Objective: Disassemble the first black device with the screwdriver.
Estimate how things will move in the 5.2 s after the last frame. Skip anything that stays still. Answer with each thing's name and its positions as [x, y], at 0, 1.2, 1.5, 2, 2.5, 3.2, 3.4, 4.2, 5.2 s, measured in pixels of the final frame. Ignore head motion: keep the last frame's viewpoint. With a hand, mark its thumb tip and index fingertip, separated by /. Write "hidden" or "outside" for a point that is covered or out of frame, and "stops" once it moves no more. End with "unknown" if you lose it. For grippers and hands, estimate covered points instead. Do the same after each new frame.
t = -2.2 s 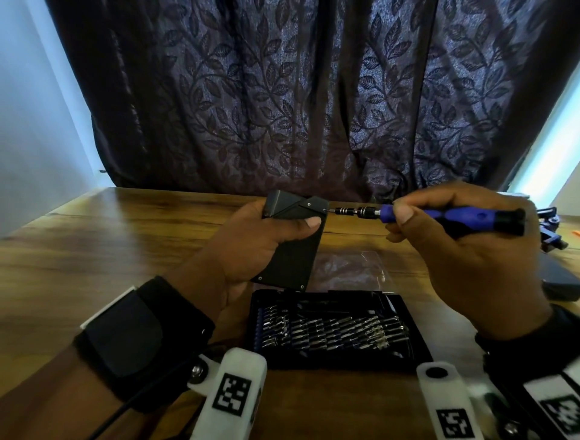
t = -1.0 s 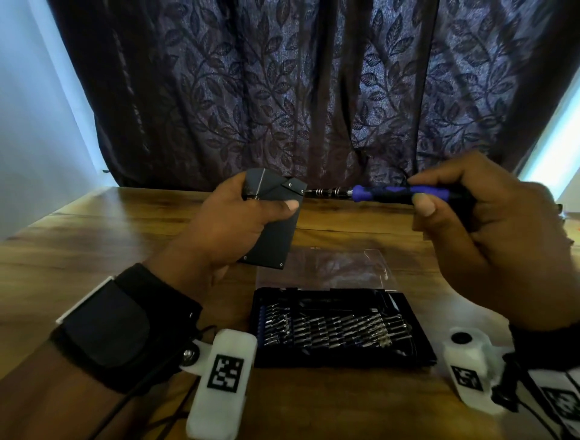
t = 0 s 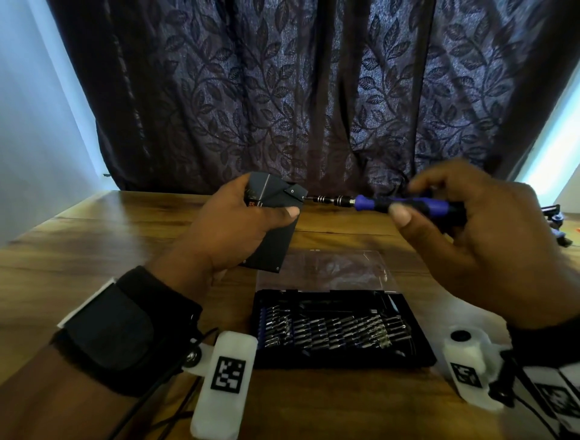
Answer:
blue and black screwdriver: [388, 205] [387, 212] [386, 212] [386, 210] [388, 210] [396, 213] [405, 214] [401, 214] [396, 218]
left hand: [297, 205]/[289, 186] [302, 216]/[294, 199] [302, 215]/[294, 199] [300, 211]/[294, 195] [299, 207]/[293, 191] [301, 208]/[300, 194] [306, 210]/[306, 198] [306, 212]/[306, 201] [306, 211]/[299, 195]
right hand: [400, 201]/[419, 201] [403, 198]/[428, 230] [402, 203]/[426, 227] [395, 209]/[426, 225] [395, 213]/[426, 228] [400, 214]/[400, 223] [411, 210]/[411, 221] [407, 213]/[402, 211] [391, 230]/[416, 218]

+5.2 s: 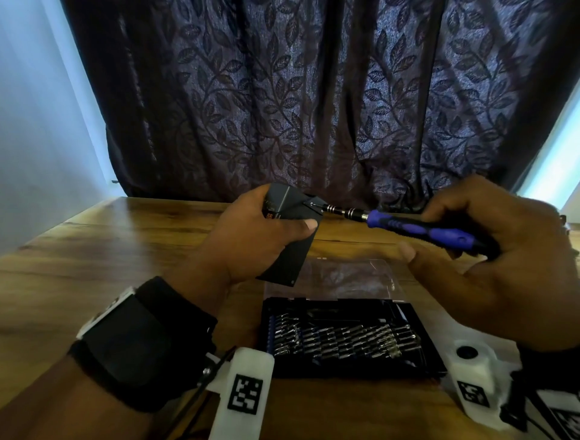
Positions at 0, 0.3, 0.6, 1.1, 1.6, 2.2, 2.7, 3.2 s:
blue and black screwdriver: [408, 228] [406, 227] [409, 225] [406, 226] [405, 225] [404, 228] [396, 227] [404, 228]
left hand: [316, 219]/[309, 203] [317, 223]/[309, 207] [319, 227]/[311, 211] [317, 227]/[307, 211] [317, 227]/[306, 212] [317, 229]/[308, 213] [315, 227]/[304, 210] [320, 235]/[311, 217]
right hand: [403, 239]/[428, 228] [412, 222]/[431, 245] [414, 225]/[439, 238] [418, 213]/[438, 249] [419, 210]/[439, 252] [408, 229]/[433, 241] [409, 219]/[432, 257] [416, 222]/[427, 240]

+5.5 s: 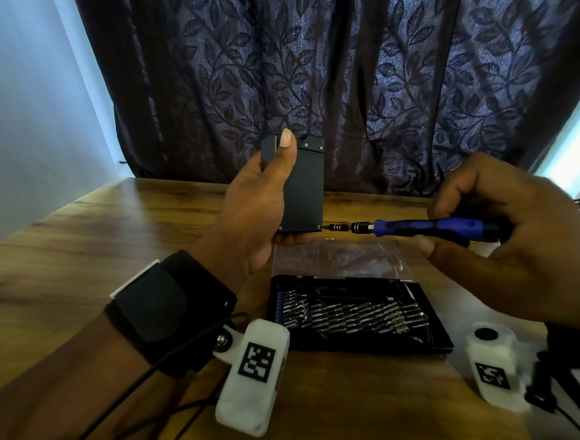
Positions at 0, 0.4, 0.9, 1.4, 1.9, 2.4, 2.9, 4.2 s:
blue and black screwdriver: hidden [410, 224] [406, 225] [403, 229] [405, 229] [402, 226] [397, 225] [393, 229]

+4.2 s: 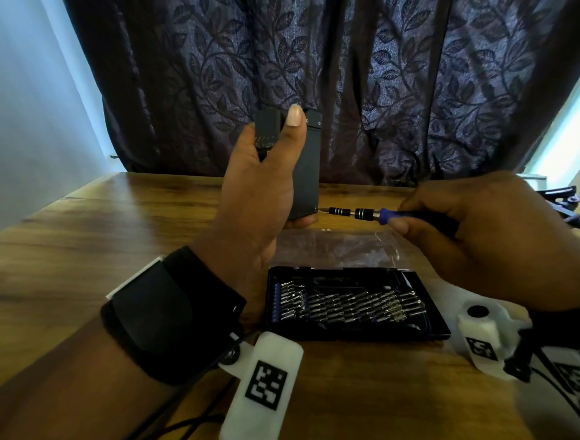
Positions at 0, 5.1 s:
black rectangular device: [299, 165] [311, 171]
left hand: [294, 104]/[300, 120] [288, 123]/[315, 146]

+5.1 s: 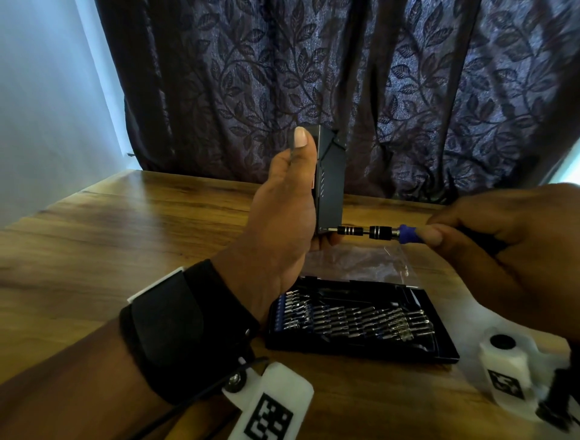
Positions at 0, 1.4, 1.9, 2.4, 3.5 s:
black rectangular device: [324, 181] [324, 184] [324, 184] [327, 189] [316, 168]
blue and black screwdriver: hidden hidden hidden [411, 244] [451, 212]
left hand: [304, 131]/[329, 156] [303, 135]/[327, 158] [306, 135]/[326, 158] [310, 140]/[331, 160] [345, 149]/[334, 160]

